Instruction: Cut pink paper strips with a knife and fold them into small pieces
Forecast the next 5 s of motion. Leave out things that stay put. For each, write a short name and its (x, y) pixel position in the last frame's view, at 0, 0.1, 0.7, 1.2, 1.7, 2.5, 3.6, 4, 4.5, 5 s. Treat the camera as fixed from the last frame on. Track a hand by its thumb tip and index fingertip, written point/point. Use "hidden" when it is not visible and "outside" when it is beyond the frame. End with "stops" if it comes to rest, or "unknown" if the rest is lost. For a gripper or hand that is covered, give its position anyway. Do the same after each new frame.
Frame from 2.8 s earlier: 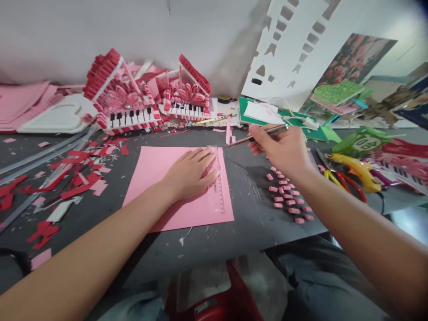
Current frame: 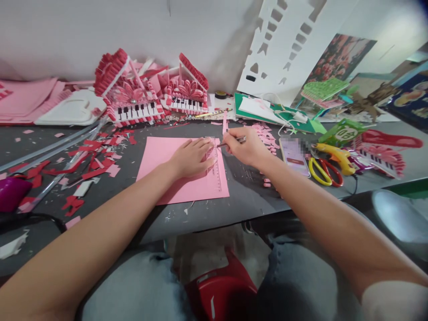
metal craft knife: (232, 142) (234, 136) (227, 143) (231, 136) (226, 141) hidden (231, 156) (231, 138) (228, 153) (235, 186)

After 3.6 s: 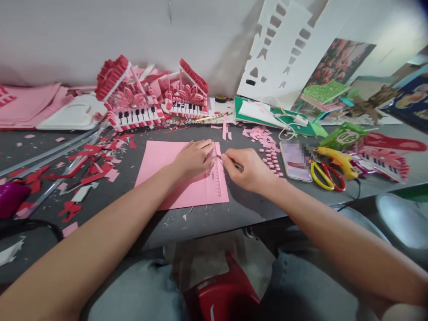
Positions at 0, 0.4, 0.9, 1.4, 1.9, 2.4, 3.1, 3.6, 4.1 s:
metal craft knife: (231, 161) (231, 143) (227, 158) (235, 192) (246, 219) (236, 170) (239, 193) (242, 214) (256, 149)
right hand: (224, 156)/(236, 166) (222, 136)/(230, 149) (221, 155)/(232, 165) (227, 185)/(238, 198) (235, 210)/(242, 226) (228, 163)/(240, 177) (229, 187)/(235, 200) (234, 207)/(241, 222) (248, 152)/(243, 151)

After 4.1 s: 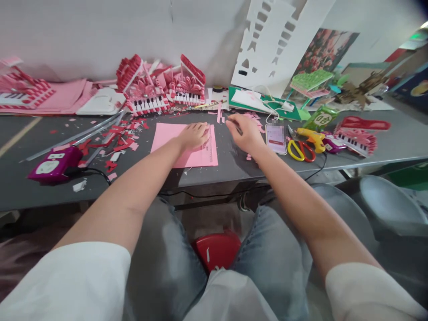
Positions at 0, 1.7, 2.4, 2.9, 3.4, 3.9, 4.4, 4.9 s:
right hand: (228, 127)/(226, 128) (209, 126)/(208, 122) (210, 126)/(210, 121) unknown

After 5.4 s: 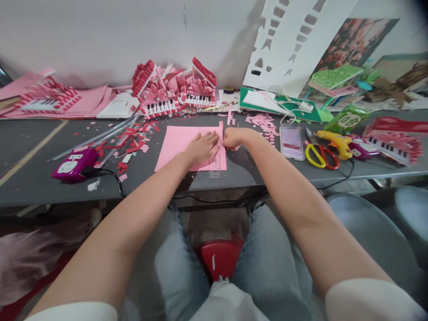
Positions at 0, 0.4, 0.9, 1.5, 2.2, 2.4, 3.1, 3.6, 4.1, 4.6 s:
pair of long pink paper strips: (222, 144) (222, 144) (222, 145) (221, 148) (216, 141) (219, 138) (222, 144) (214, 143) (212, 147) (214, 149)
right hand: (226, 148)/(226, 150) (225, 149)/(227, 149) (225, 149)/(226, 151) (219, 147)/(221, 148) (218, 147)/(218, 149) (219, 146)/(227, 150) (224, 157)/(230, 157) (223, 157)/(226, 158) (224, 159)/(227, 161) (223, 162)/(230, 163)

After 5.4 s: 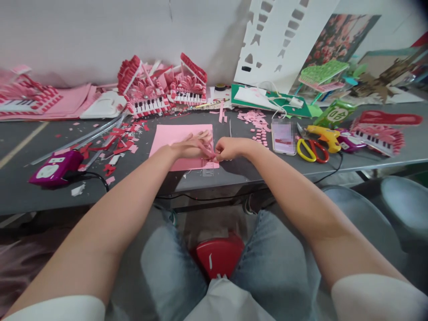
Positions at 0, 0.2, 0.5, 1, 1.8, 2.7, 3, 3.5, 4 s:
pair of long pink paper strips: (206, 150) (207, 152) (212, 153) (205, 159) (206, 159) (207, 160) (208, 160) stops
right hand: (216, 161)/(222, 159) (218, 161)/(222, 161) (216, 161)/(219, 163) (217, 163)/(220, 164) (214, 165)/(217, 165) (215, 165)/(219, 166) (212, 166)/(217, 168) (215, 166)/(218, 166) (215, 165)/(220, 166)

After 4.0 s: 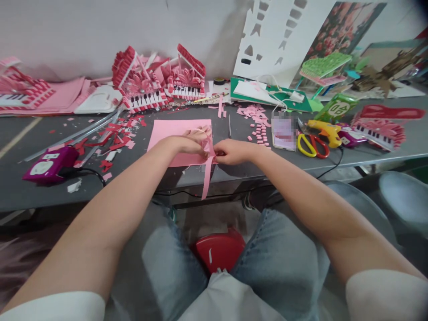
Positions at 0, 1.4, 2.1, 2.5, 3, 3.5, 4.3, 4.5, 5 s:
pair of long pink paper strips: (210, 156) (215, 134) (223, 132) (208, 139) (220, 134) (206, 140) (204, 140) (206, 139) (200, 141)
right hand: (214, 160)/(219, 162) (220, 151)/(220, 153) (214, 136)/(227, 136) (205, 135)/(215, 134) (200, 137)/(209, 139) (196, 144)/(208, 142) (201, 139)/(213, 139) (200, 131)/(213, 140) (202, 134)/(201, 136)

